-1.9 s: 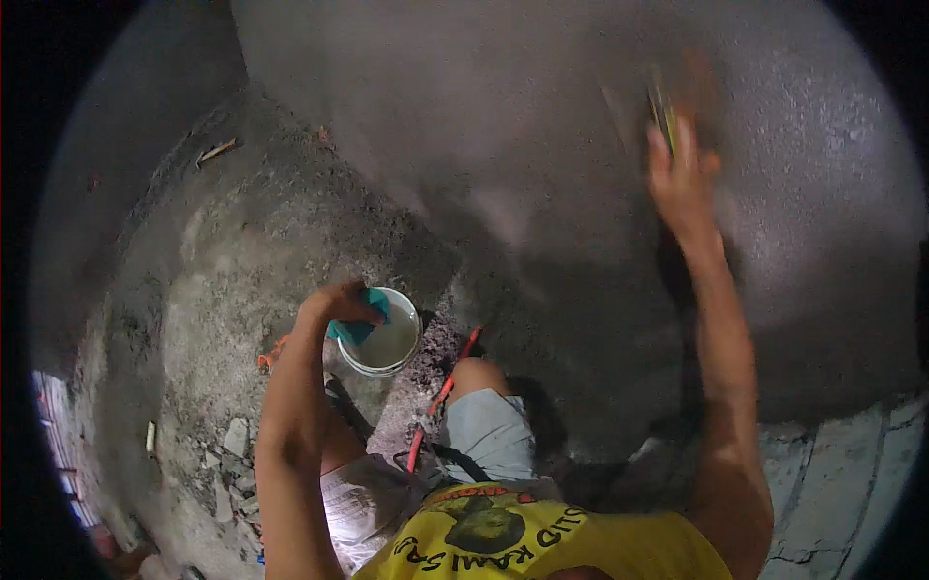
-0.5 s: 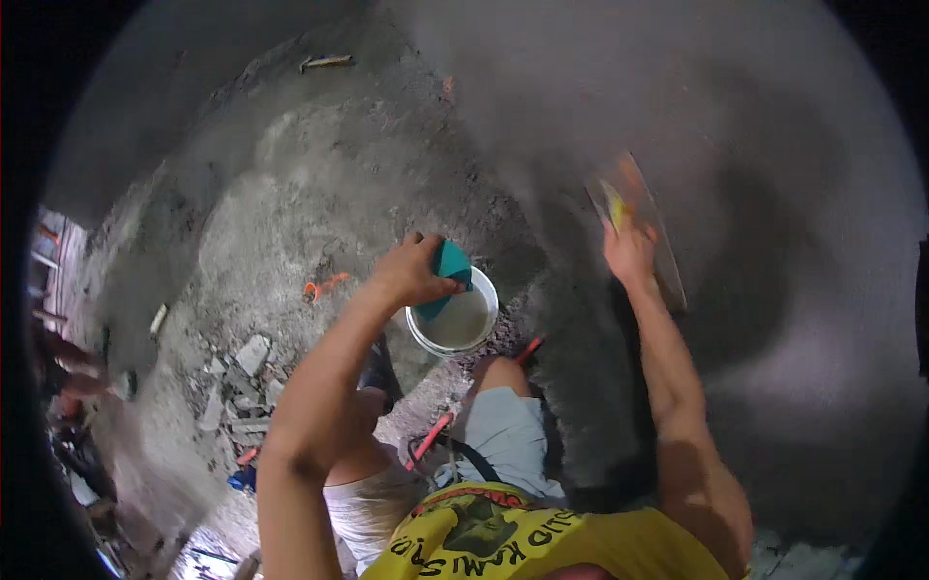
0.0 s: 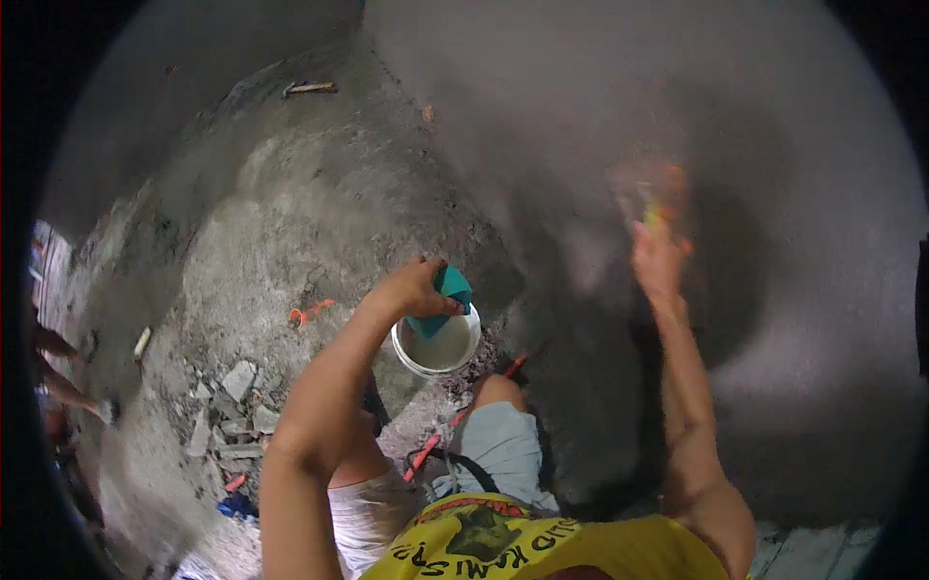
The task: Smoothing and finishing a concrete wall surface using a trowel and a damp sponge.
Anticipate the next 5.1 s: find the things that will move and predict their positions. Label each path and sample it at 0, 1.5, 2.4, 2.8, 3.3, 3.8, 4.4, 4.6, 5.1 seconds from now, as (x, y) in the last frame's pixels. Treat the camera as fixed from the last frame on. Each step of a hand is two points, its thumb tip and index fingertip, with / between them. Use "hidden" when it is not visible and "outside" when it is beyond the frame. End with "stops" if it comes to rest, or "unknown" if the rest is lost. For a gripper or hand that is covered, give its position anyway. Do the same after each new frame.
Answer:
teal sponge: (444, 299) (452, 302) (419, 296) (436, 299) (449, 308) (454, 309) (457, 306) (611, 322) (446, 272)
yellow-handled finishing trowel: (655, 225) (650, 174) (653, 198) (667, 239) (704, 288) (711, 332) (720, 373) (845, 372) (740, 362)
left hand: (457, 313)/(438, 266) (459, 311)/(443, 276) (434, 309)/(418, 268) (449, 313)/(436, 276) (466, 323)/(451, 285) (465, 322)/(445, 286) (479, 322)/(463, 291) (629, 337)/(628, 300) (469, 283)/(453, 248)
right hand: (638, 213)/(653, 191) (622, 162)/(641, 140) (641, 181)/(662, 153) (646, 234)/(669, 209) (688, 285)/(712, 261) (688, 319)/(716, 300) (699, 376)/(719, 359) (844, 384)/(847, 368) (709, 347)/(734, 323)

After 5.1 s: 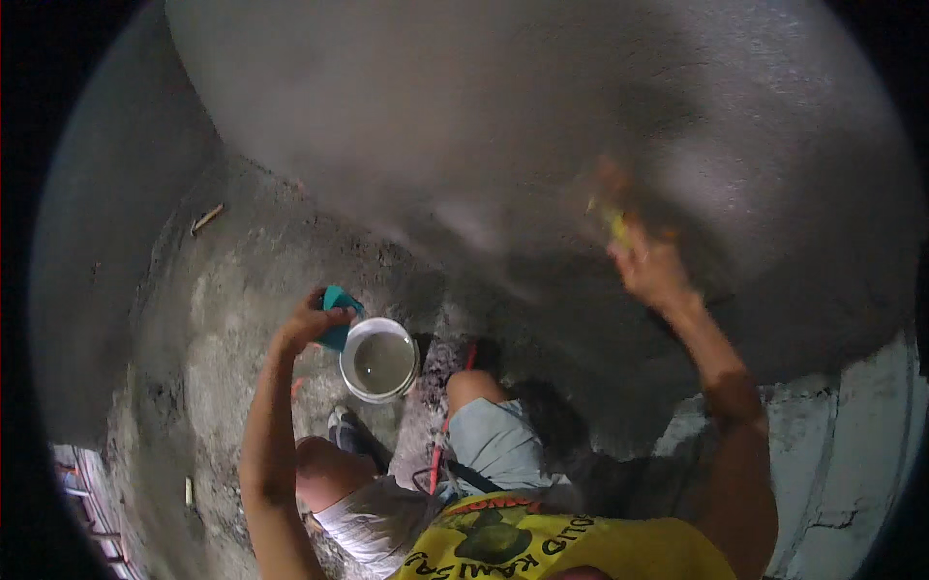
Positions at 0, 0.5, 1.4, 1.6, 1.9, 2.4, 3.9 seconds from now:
teal sponge: (337, 316) (358, 318) (376, 323) (364, 322) (486, 306) (731, 328) (495, 304)
yellow-handled finishing trowel: (642, 232) (641, 150) (612, 255) (795, 282) (884, 276) (821, 333) (876, 305)
left hand: (352, 315)/(338, 294) (371, 321)/(350, 298) (383, 319)/(372, 304) (375, 316)/(368, 302) (512, 304)/(489, 293) (748, 336)/(727, 279) (501, 290)/(496, 295)
right hand: (596, 239)/(610, 199) (603, 165)/(613, 132) (583, 260)/(593, 235) (779, 283)/(784, 272) (910, 278)/(897, 274) (832, 324)/(832, 323) (894, 299)/(888, 301)

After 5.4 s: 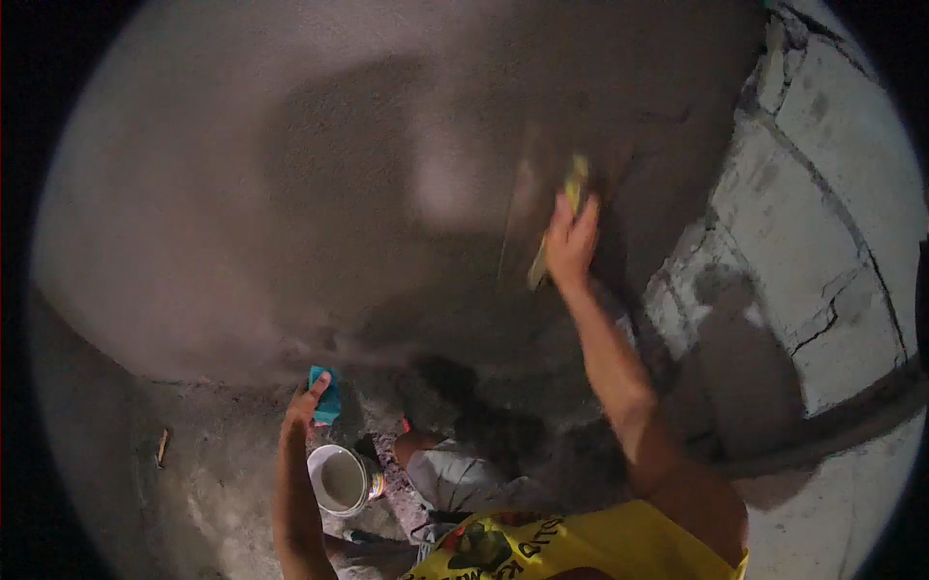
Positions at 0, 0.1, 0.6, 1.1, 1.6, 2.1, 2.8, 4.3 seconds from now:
teal sponge: (325, 393) (308, 403) (295, 416) (322, 416) (434, 314) (309, 459) (361, 478) (436, 375)
yellow-handled finishing trowel: (562, 215) (601, 137) (657, 128) (656, 189) (643, 130) (662, 212) (494, 384) (669, 217)
left hand: (324, 376)/(320, 379) (303, 389)/(303, 393) (290, 404)/(292, 410) (329, 397)/(327, 402) (438, 290)/(424, 285) (306, 449)/(306, 445) (369, 481)/(351, 470) (439, 372)/(428, 344)
right hand: (582, 195)/(591, 185) (616, 122)/(622, 119) (668, 104)/(664, 109) (684, 165)/(687, 163) (661, 94)/(654, 108) (660, 196)/(663, 196) (485, 395)/(488, 379) (672, 210)/(676, 209)

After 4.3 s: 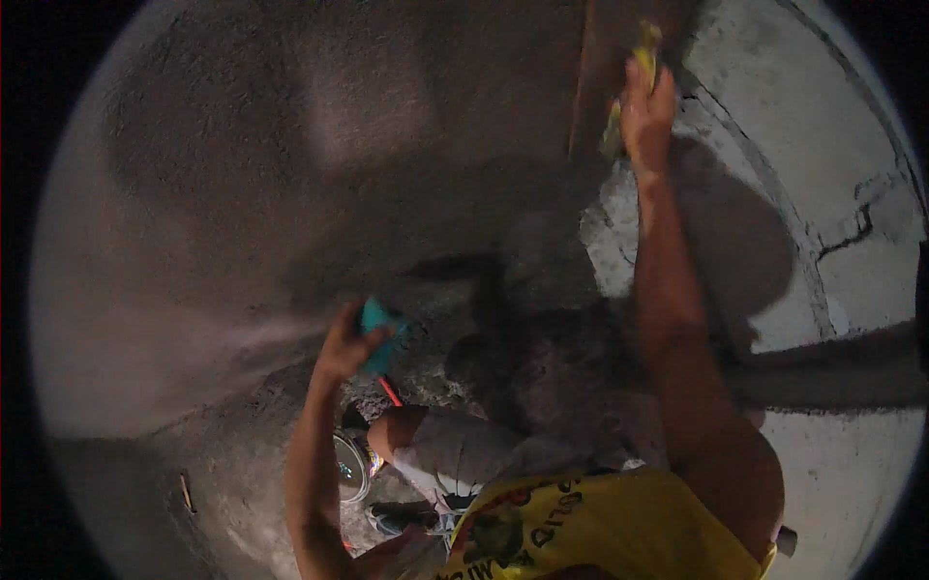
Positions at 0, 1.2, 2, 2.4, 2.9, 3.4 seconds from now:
teal sponge: (382, 335) (342, 343) (276, 484) (287, 470) (293, 475) (257, 340)
yellow-handled finishing trowel: (624, 87) (471, 84) (484, 187) (476, 200) (529, 168) (188, 230)
left hand: (382, 332)/(364, 301) (338, 331)/(326, 319) (264, 477)/(263, 471) (281, 461)/(272, 451) (290, 470)/(280, 457) (262, 342)/(255, 323)
right hand: (628, 76)/(631, 77) (472, 90)/(474, 91) (453, 231)/(430, 201) (458, 242)/(446, 210) (498, 209)/(495, 178) (186, 258)/(179, 214)

